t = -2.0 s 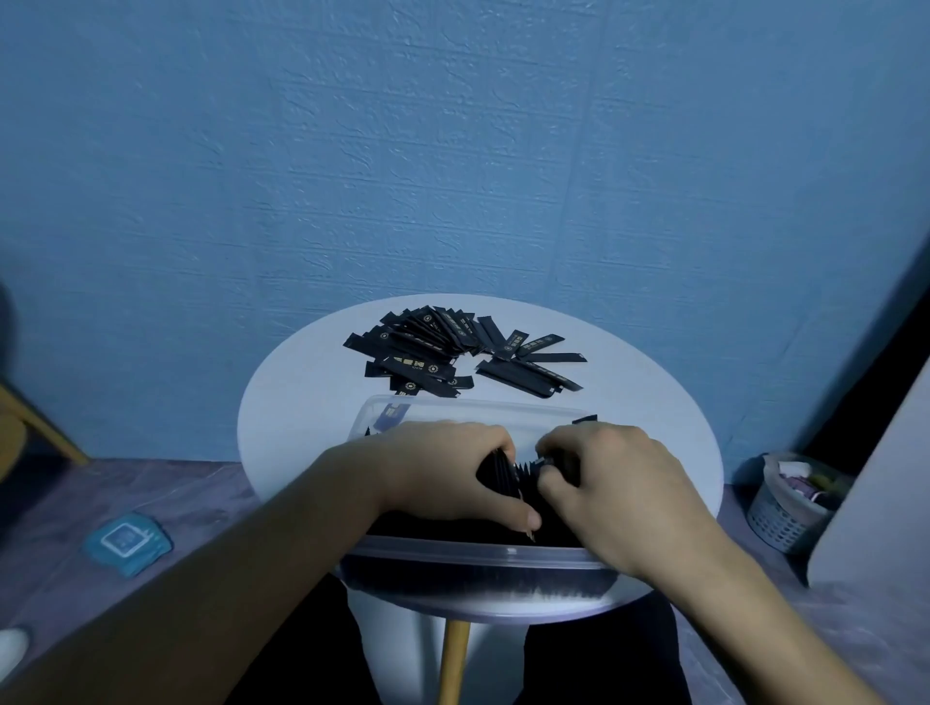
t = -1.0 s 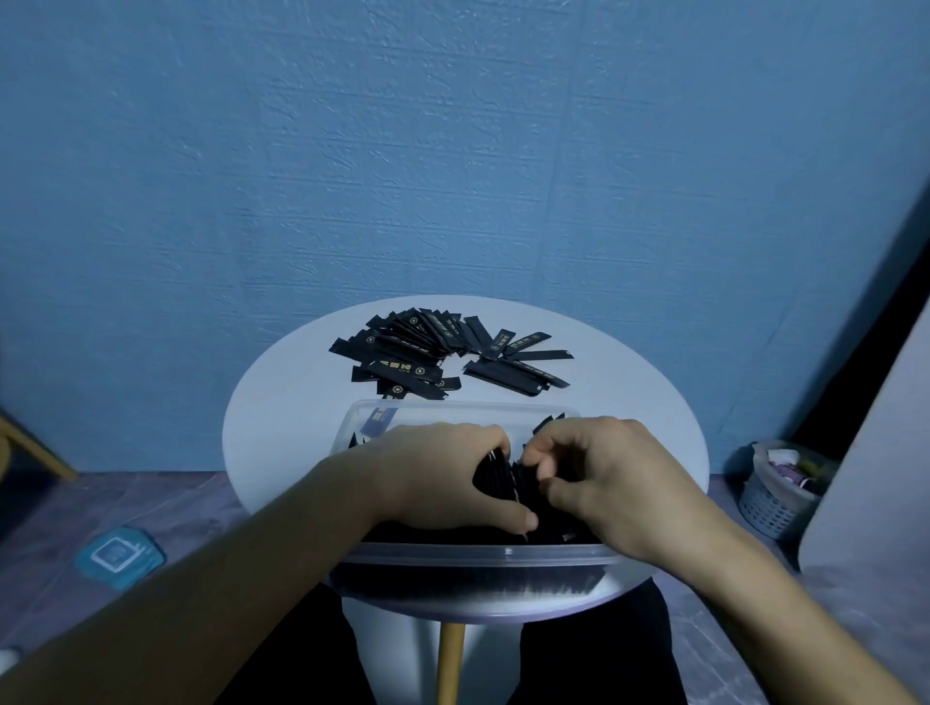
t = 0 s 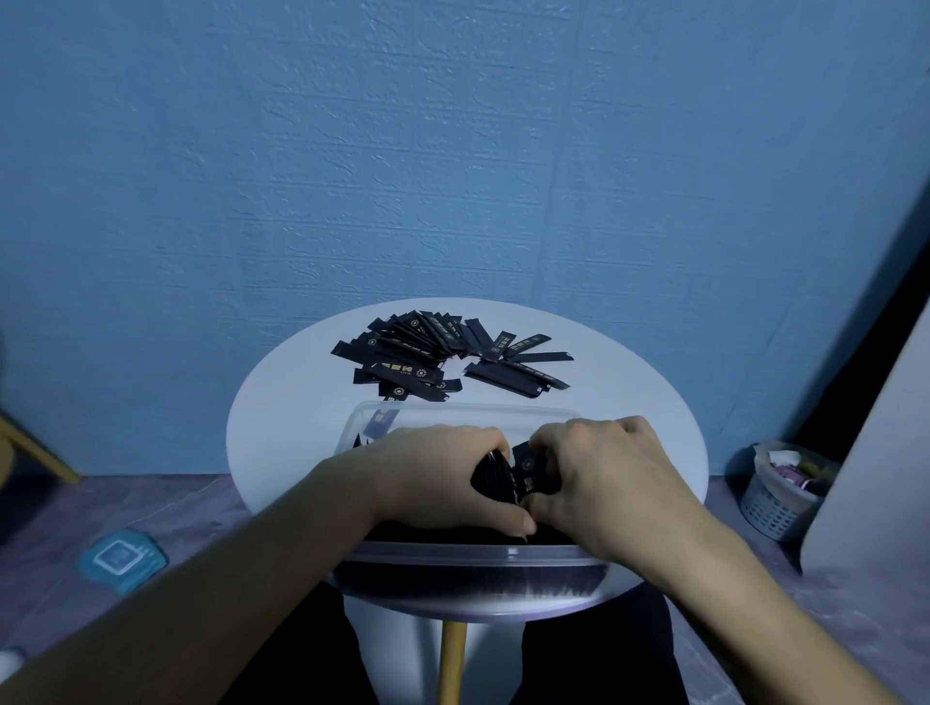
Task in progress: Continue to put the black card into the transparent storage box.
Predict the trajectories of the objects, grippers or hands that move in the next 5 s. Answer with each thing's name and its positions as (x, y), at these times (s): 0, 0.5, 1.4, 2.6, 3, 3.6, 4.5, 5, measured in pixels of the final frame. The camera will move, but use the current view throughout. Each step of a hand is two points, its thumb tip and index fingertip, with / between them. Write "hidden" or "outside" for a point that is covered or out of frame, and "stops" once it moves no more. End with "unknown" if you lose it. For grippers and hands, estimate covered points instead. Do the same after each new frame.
bunch of black cards: (533, 468) (541, 462) (545, 479) (552, 462) (549, 462) (554, 466) (545, 469) (555, 471)
left hand: (535, 527)/(510, 473) (539, 525)/(502, 478) (534, 496)/(510, 470) (538, 502)/(516, 449) (562, 509)/(517, 458) (561, 520)/(515, 461) (566, 528)/(526, 444) (537, 490)/(532, 461)
right hand: (517, 477)/(526, 444) (531, 496)/(530, 492) (518, 522)/(516, 462) (530, 527)/(537, 502) (548, 524)/(540, 513) (541, 475)/(582, 476) (540, 476)/(573, 501) (534, 499)/(563, 502)

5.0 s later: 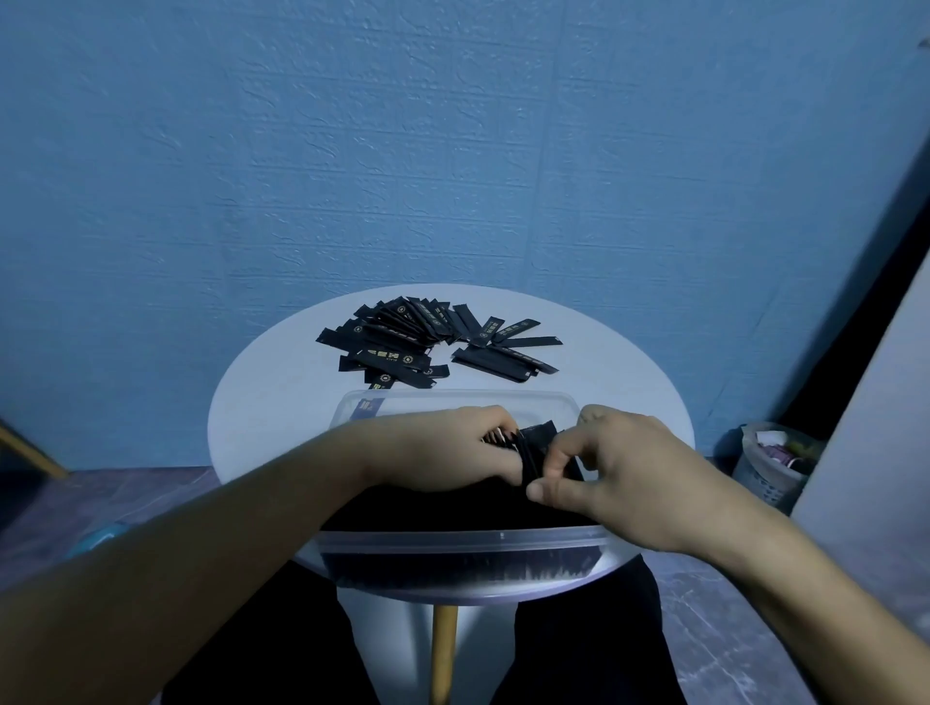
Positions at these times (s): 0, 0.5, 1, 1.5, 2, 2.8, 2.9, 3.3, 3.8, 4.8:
left hand: (523, 473)/(518, 445) (541, 465)/(529, 437) (540, 472)/(525, 456) (536, 464)/(512, 451) (548, 438)/(531, 426) (546, 469)/(519, 438) (543, 468)/(519, 438) (540, 467)/(508, 444) (539, 468)/(526, 439) (558, 467)/(521, 444)
right hand: (520, 482)/(549, 484) (545, 472)/(571, 457) (534, 473)/(572, 477) (545, 443)/(577, 479) (529, 454)/(551, 479) (536, 462)/(578, 458) (537, 458)/(575, 458) (539, 470)/(587, 466) (542, 459)/(592, 469) (558, 490)/(548, 500)

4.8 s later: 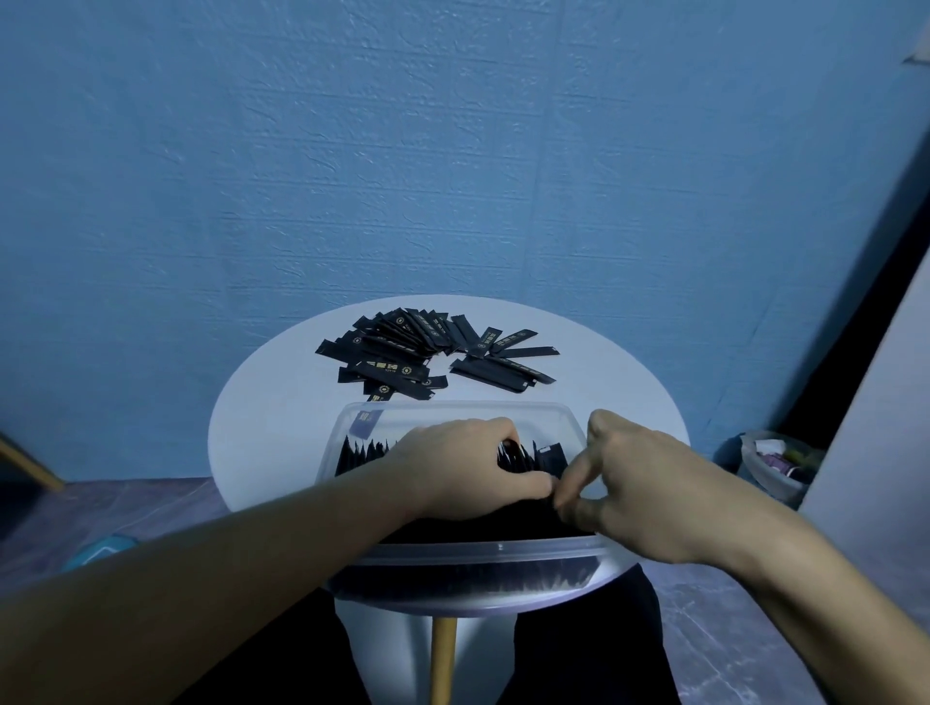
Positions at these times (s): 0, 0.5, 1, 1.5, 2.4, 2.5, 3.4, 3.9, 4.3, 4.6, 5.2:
bunch of black cards: (551, 465) (556, 478) (567, 472) (575, 476) (566, 482) (565, 481) (561, 485) (560, 483) (562, 482) (562, 492) (566, 489)
left hand: (554, 478)/(517, 455) (550, 483)/(519, 454) (550, 484)/(520, 454) (552, 481)/(518, 454) (557, 481)/(519, 459) (557, 480)/(518, 459) (538, 464)/(524, 450) (527, 453)/(535, 435) (536, 465)/(526, 442) (533, 471)/(532, 441) (522, 474)/(531, 462)
right hand: (553, 501)/(544, 511) (559, 538)/(531, 428) (574, 511)/(563, 448) (555, 482)/(543, 425) (561, 501)/(540, 444) (562, 502)/(535, 453) (566, 511)/(571, 483) (537, 517)/(554, 455) (540, 497)/(554, 447) (566, 483)/(552, 461) (548, 382)/(553, 396)

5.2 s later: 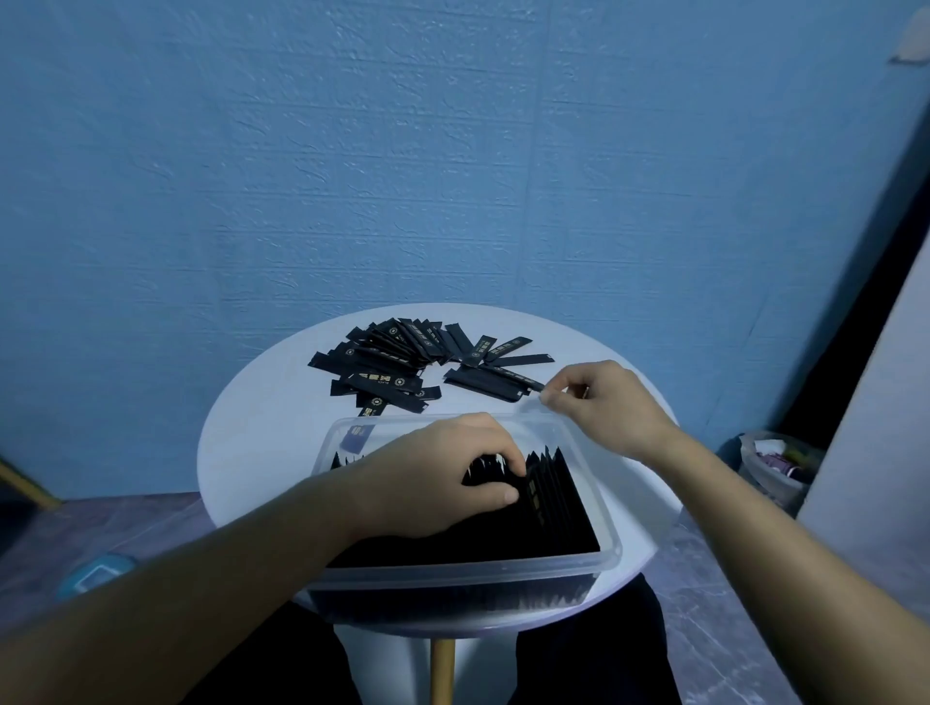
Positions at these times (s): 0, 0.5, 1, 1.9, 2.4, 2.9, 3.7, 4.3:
bunch of black cards: (490, 382) (481, 383) (496, 391) (542, 421) (539, 493) (538, 491) (528, 501) (532, 490)
left hand: (516, 488)/(526, 475) (511, 488)/(520, 471) (509, 487)/(518, 472) (501, 477)/(493, 455) (469, 422)/(499, 428) (511, 469)/(531, 449) (504, 476)/(517, 483) (503, 479)/(522, 489)
right hand: (542, 392)/(547, 406) (471, 407)/(484, 374) (509, 410)/(506, 388) (541, 416)/(512, 385) (538, 448)/(525, 439) (554, 474)/(560, 476) (541, 511)/(541, 503) (543, 476)/(567, 494)

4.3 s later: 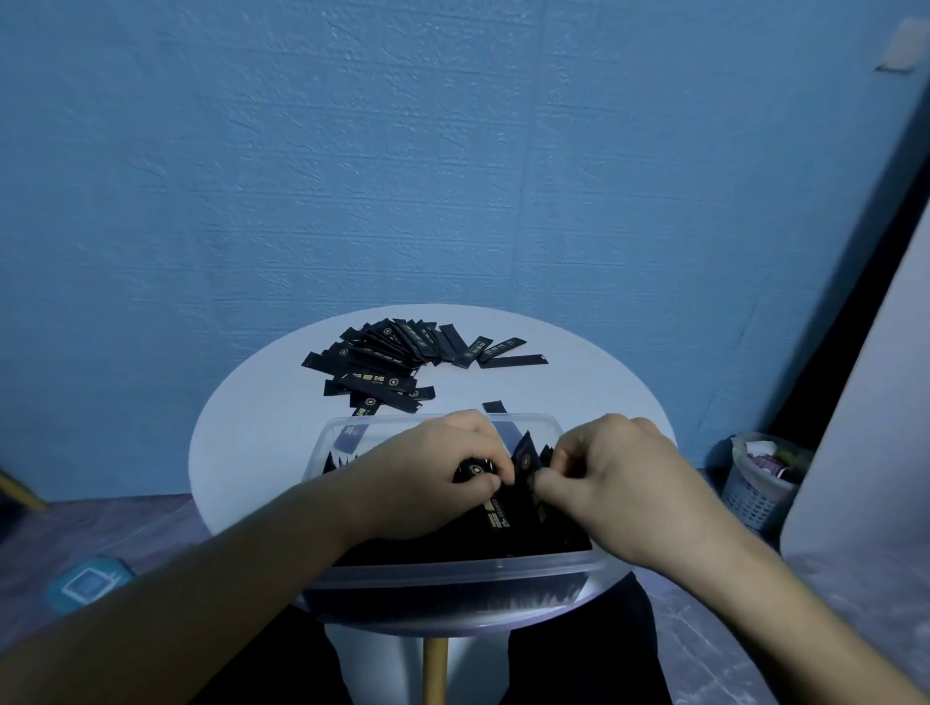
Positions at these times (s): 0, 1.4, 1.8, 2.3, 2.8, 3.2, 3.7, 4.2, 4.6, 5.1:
bunch of black cards: (525, 488) (515, 496) (505, 496) (504, 497) (502, 482) (512, 477) (512, 489) (517, 495) hidden hidden
left hand: (496, 479)/(515, 488) (514, 470)/(530, 446) (469, 455)/(502, 455) (460, 462)/(497, 461) (472, 458)/(501, 447) (492, 457)/(476, 466) (495, 473)/(496, 471) (506, 484)/(501, 463) (512, 491)/(525, 448) (515, 498)/(532, 485)
right hand: (536, 475)/(559, 493) (538, 480)/(541, 484) (509, 498)/(517, 481) (508, 488)/(538, 488) (492, 491)/(537, 506) (520, 476)/(553, 502) (490, 508)/(519, 479) (520, 482)/(504, 474) (556, 455)/(519, 463) (551, 446)/(522, 450)

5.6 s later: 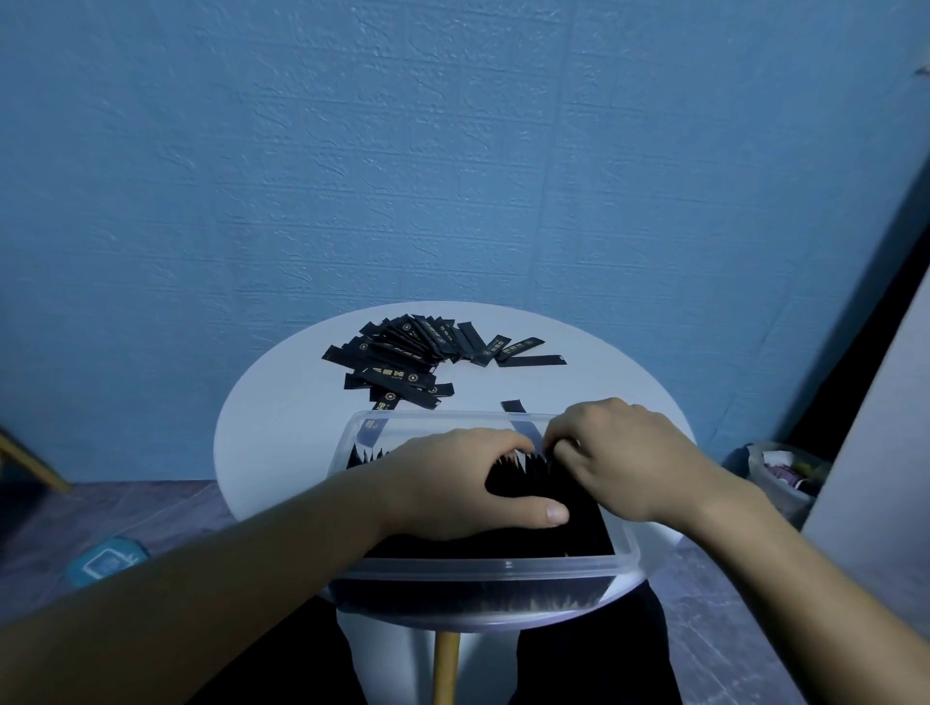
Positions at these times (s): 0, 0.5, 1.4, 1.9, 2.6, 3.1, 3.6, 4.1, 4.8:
stack of black cards with gold print: (389, 378) (389, 378) (389, 378) (389, 378) (392, 382) (406, 377) (413, 372) (403, 290) (481, 415)
left hand: (565, 515)/(543, 466) (567, 523)/(531, 483) (503, 536)/(492, 438) (462, 545)/(470, 443) (405, 442)/(416, 369) (435, 387)/(424, 360) (434, 386)/(412, 361) (418, 306)/(394, 296) (492, 447)/(472, 419)
right hand: (561, 441)/(553, 457) (524, 474)/(542, 460) (504, 481)/(506, 450) (487, 506)/(485, 471) (492, 377)/(508, 393) (472, 415)/(499, 424) (468, 403)/(498, 425) (471, 400)/(496, 423) (505, 390)/(517, 405)

